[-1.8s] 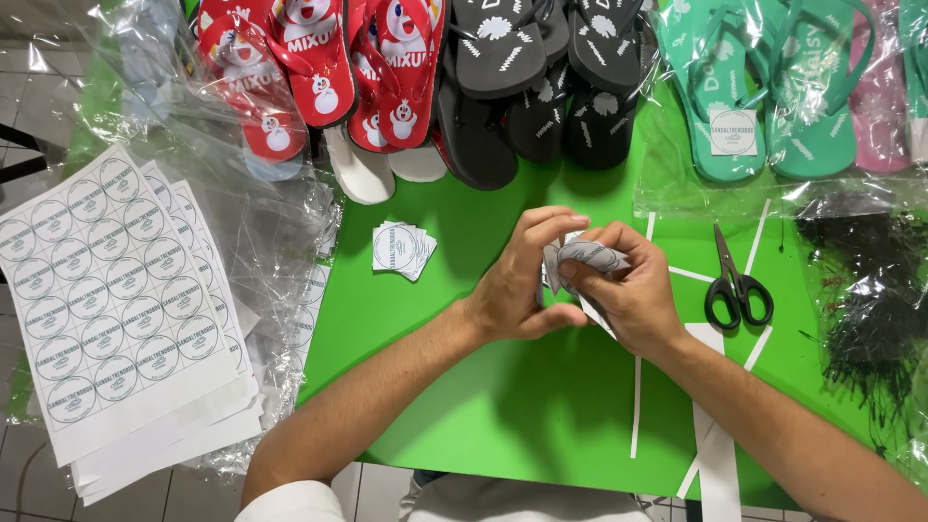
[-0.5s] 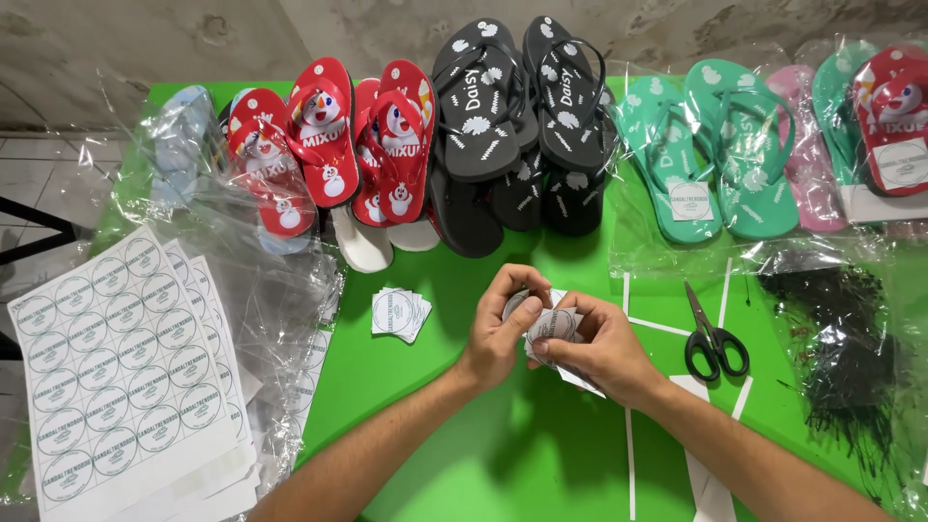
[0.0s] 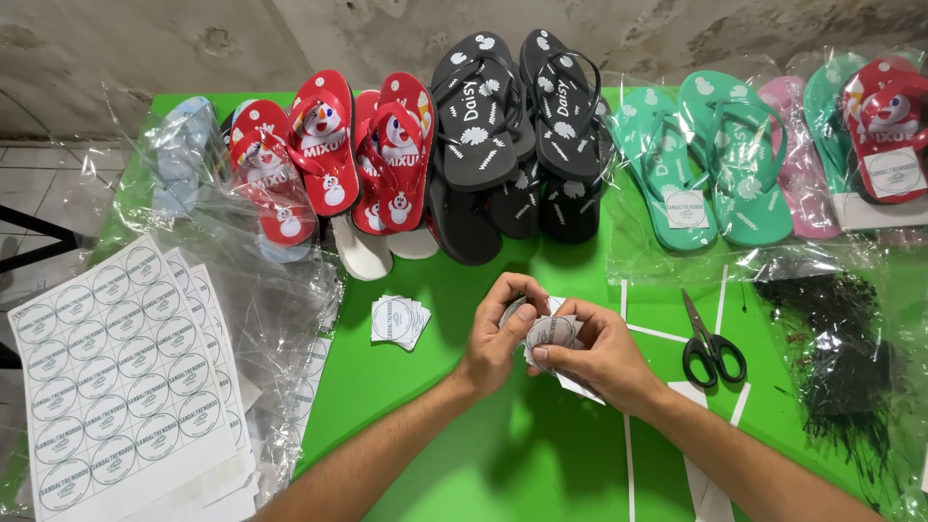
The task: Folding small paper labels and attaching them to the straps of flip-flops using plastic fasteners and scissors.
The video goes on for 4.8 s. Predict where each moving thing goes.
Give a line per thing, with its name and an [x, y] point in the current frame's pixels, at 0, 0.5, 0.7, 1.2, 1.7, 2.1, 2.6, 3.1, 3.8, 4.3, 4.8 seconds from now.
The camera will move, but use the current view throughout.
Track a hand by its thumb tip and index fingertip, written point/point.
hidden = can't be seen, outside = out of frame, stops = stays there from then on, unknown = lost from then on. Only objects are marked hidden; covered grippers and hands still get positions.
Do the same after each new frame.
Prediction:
stack of small paper labels: [539, 329] [543, 323] [545, 319] [557, 312] [559, 302] [548, 305] [543, 311] [541, 315] [540, 314] [542, 307] [544, 302]
left hand: [531, 308]/[546, 298] [505, 285]/[536, 283] [494, 283]/[532, 289] [497, 282]/[532, 305] [538, 301]/[531, 292] [533, 298]/[523, 285] [543, 303]/[543, 292] [538, 319]/[542, 287] [512, 307]/[513, 278] [501, 293]/[529, 283] [533, 302]/[545, 269]
right hand: [522, 358]/[539, 336] [534, 334]/[555, 329] [541, 319]/[564, 323] [566, 296]/[571, 306] [567, 294]/[576, 295] [554, 311]/[566, 300] [549, 325]/[560, 296] [547, 320]/[552, 306] [560, 301]/[563, 302] [559, 301]/[569, 297] [555, 311]/[566, 294]

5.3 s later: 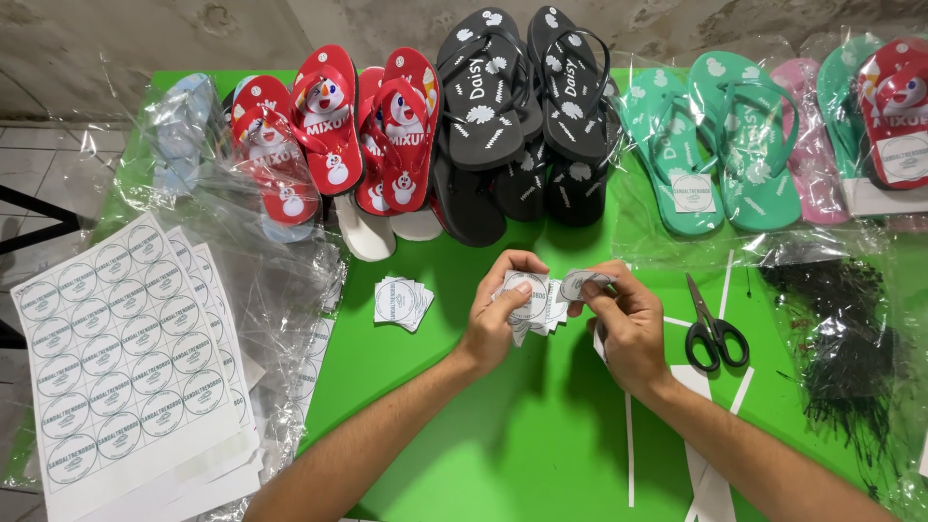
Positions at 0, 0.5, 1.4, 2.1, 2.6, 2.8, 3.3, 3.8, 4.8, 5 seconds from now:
left hand: [528, 285]/[545, 270] [532, 289]/[567, 275] [545, 309]/[567, 267] [569, 312]/[569, 280] [541, 288]/[557, 279] [544, 307]/[549, 279] [552, 311]/[569, 276] [531, 333]/[558, 257] [524, 277]/[555, 259] [531, 278]/[549, 254]
right hand: [587, 286]/[580, 285] [556, 316]/[575, 287] [632, 287]/[609, 262] [579, 282]/[598, 277] [558, 301]/[558, 294] [567, 303]/[569, 294] [542, 332]/[562, 313] [517, 363]/[540, 333] [537, 341]/[551, 341] [535, 339]/[545, 337]

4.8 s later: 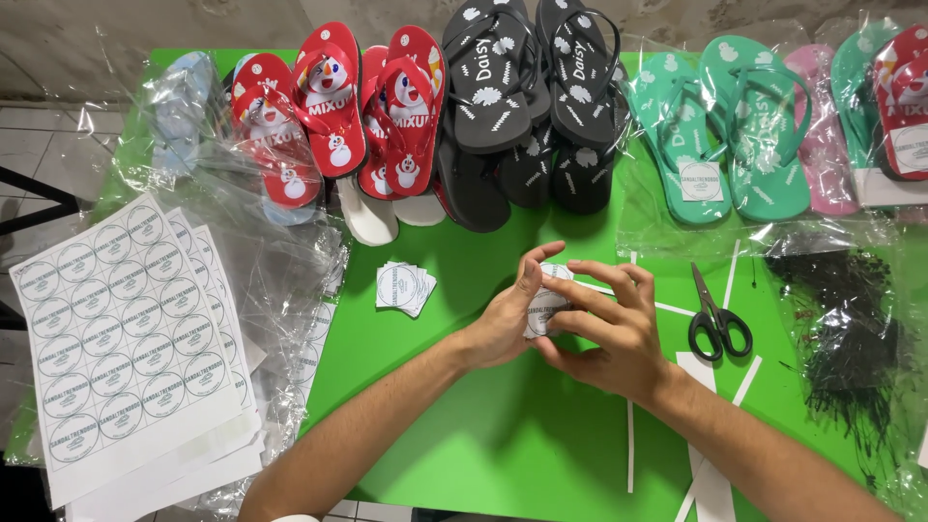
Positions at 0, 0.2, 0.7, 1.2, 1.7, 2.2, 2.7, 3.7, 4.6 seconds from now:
stack of small paper labels: [547, 297] [547, 297] [552, 298] [552, 290] [506, 252] [510, 256] [514, 261] [553, 313] [525, 279]
loose pile of small paper labels: hidden hidden hidden hidden [543, 292] [537, 308] [542, 320] hidden [543, 314]
left hand: [529, 263]/[560, 246] [535, 265]/[553, 241] [542, 280]/[570, 251] [567, 290]/[595, 292] [493, 241]/[517, 249] [506, 248]/[516, 259] [500, 252]/[518, 254] [551, 284]/[593, 297] [498, 249]/[552, 233]
right hand: [540, 328]/[555, 328] [538, 326]/[549, 324] [550, 321]/[559, 322] [552, 312]/[572, 317] [572, 300]/[575, 279] [546, 328]/[536, 307] [544, 334]/[544, 299] [559, 307]/[584, 318] [571, 300]/[569, 284]

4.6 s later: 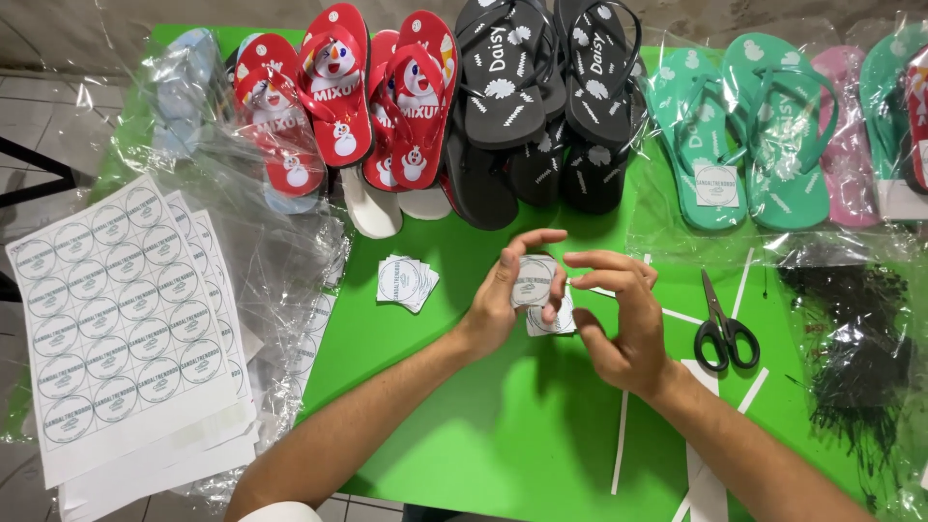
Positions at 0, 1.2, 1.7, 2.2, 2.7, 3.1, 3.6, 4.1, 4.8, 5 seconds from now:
stack of small paper labels: [532, 280] [511, 267] [519, 264] [568, 296] [503, 259] [508, 262] [514, 261] [539, 278] [506, 258] [507, 258]
left hand: [505, 248]/[562, 233] [476, 234]/[537, 245] [489, 233]/[544, 240] [557, 284]/[599, 289] [468, 245]/[516, 230] [476, 250]/[523, 238] [486, 245]/[532, 236] [523, 254]/[563, 257] [480, 247]/[522, 227] [482, 247]/[523, 229]
right hand: [579, 305]/[577, 288] [558, 305]/[563, 302] [585, 288]/[581, 288] [579, 302]/[586, 299] [565, 300]/[579, 282] [549, 312]/[558, 282] [576, 282]/[579, 267] [581, 295]/[606, 302] [545, 300]/[571, 274] [546, 307]/[559, 278]

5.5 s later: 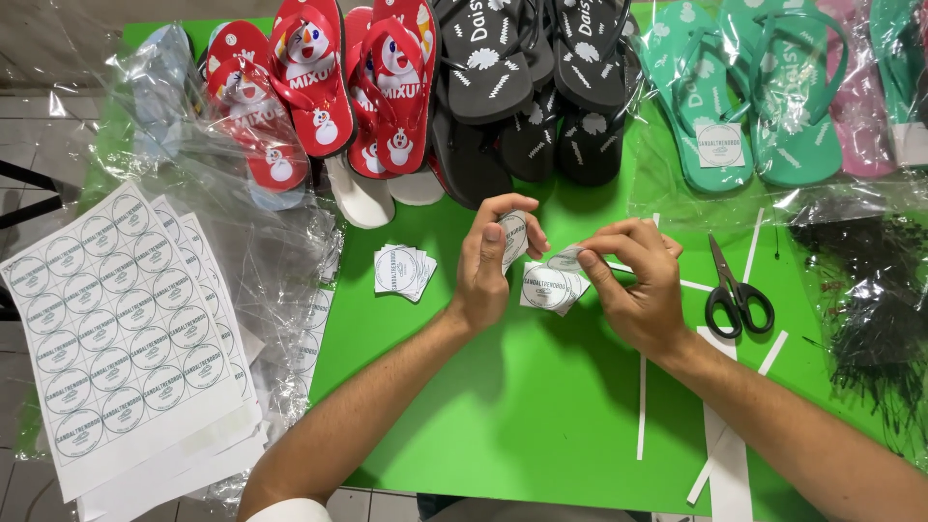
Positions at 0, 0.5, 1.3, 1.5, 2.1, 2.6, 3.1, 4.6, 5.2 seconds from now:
stack of small paper labels: [512, 238] [563, 277] [501, 236] [501, 240] [510, 242] [564, 274] [519, 244] [515, 247] [509, 248]
loose pile of small paper labels: [552, 287] [552, 287] [552, 287] [551, 284] [561, 279] [562, 280] [563, 281] [562, 286] [571, 277]
left hand: [489, 225]/[532, 206] [561, 272]/[598, 256] [469, 229]/[511, 199] [473, 233]/[514, 205] [478, 227]/[524, 209] [553, 258]/[594, 244] [496, 223]/[540, 218] [486, 239]/[534, 213] [482, 238]/[528, 216]
right hand: [583, 249]/[578, 250] [569, 273]/[577, 262] [563, 280]/[573, 260] [539, 300]/[555, 255] [572, 265]/[585, 263] [572, 269]/[596, 272] [563, 268]/[578, 247] [580, 281]/[576, 256] [551, 288]/[560, 275]

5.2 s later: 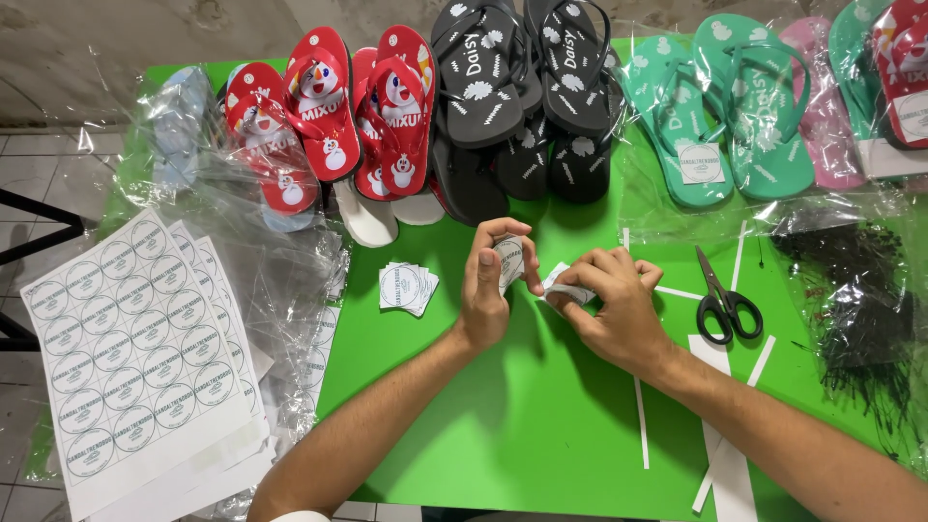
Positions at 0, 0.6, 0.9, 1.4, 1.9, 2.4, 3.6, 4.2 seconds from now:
stack of small paper labels: [508, 261] [555, 283] [513, 265] [511, 267] [506, 263] [550, 294] [546, 300] [552, 311]
left hand: [481, 251]/[524, 231] [553, 270]/[594, 273] [485, 250]/[535, 245] [483, 248]/[530, 251] [475, 240]/[525, 241] [534, 258]/[584, 260] [530, 250]/[564, 243] [541, 259]/[578, 255]
right hand: [549, 300]/[556, 287] [554, 295]/[563, 277] [574, 271]/[582, 253] [554, 297]/[570, 266] [595, 259]/[591, 249] [575, 288]/[573, 272] [538, 327]/[549, 313] [542, 325]/[549, 314]

